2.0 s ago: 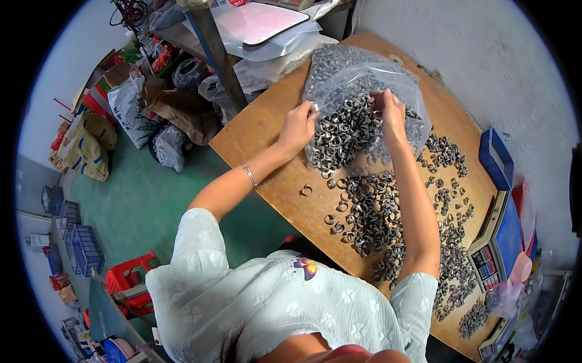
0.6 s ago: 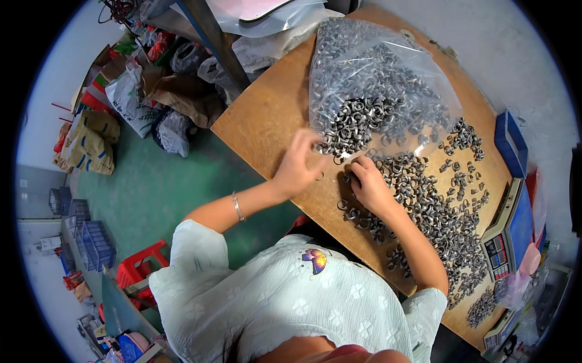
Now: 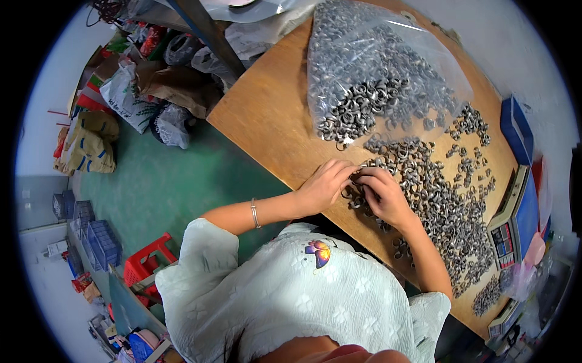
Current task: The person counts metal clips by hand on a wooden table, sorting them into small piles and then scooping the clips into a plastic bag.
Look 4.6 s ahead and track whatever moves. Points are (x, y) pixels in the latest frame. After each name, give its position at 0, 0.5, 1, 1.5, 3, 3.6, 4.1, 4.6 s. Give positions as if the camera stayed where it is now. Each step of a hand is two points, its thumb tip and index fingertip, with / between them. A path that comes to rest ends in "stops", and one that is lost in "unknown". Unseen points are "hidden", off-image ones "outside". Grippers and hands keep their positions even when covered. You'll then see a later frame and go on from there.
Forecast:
clear plastic bag of metal clips: (380, 74) (380, 74) (380, 74) (380, 74) (381, 76) (377, 62) (386, 61) (381, 64)
handful of metal clips: (366, 189) (381, 198) (384, 199) (387, 194) (394, 76) (374, 73) hidden hidden
left hand: (347, 187)/(355, 165) (359, 214)/(386, 175) (361, 203)/(385, 182) (368, 185)/(377, 176) (380, 78)/(384, 55) (358, 74)/(353, 67) (329, 46)/(327, 48) (300, 114)/(291, 119)
right hand: (365, 190)/(361, 179) (359, 221)/(395, 186) (372, 211)/(389, 187) (394, 200)/(394, 185) (418, 76)/(421, 70) (382, 74)/(397, 59) (396, 68)/(409, 54) (416, 144)/(414, 131)

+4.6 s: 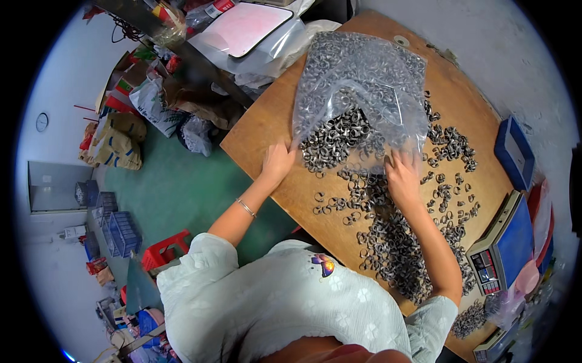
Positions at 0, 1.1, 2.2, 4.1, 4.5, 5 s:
clear plastic bag of metal clips: (359, 98) (374, 28) (361, 64) (364, 86) (365, 80) (368, 77)
left hand: (293, 143)/(286, 146) (303, 8)/(292, 36) (338, 77)/(336, 60) (336, 152)/(344, 143) (317, 49)/(313, 39) (324, 39)/(322, 37)
right hand: (389, 170)/(387, 159) (470, 77)/(468, 79) (406, 93)/(412, 109) (374, 110)/(374, 97) (361, 108)/(366, 86) (346, 100)/(354, 96)

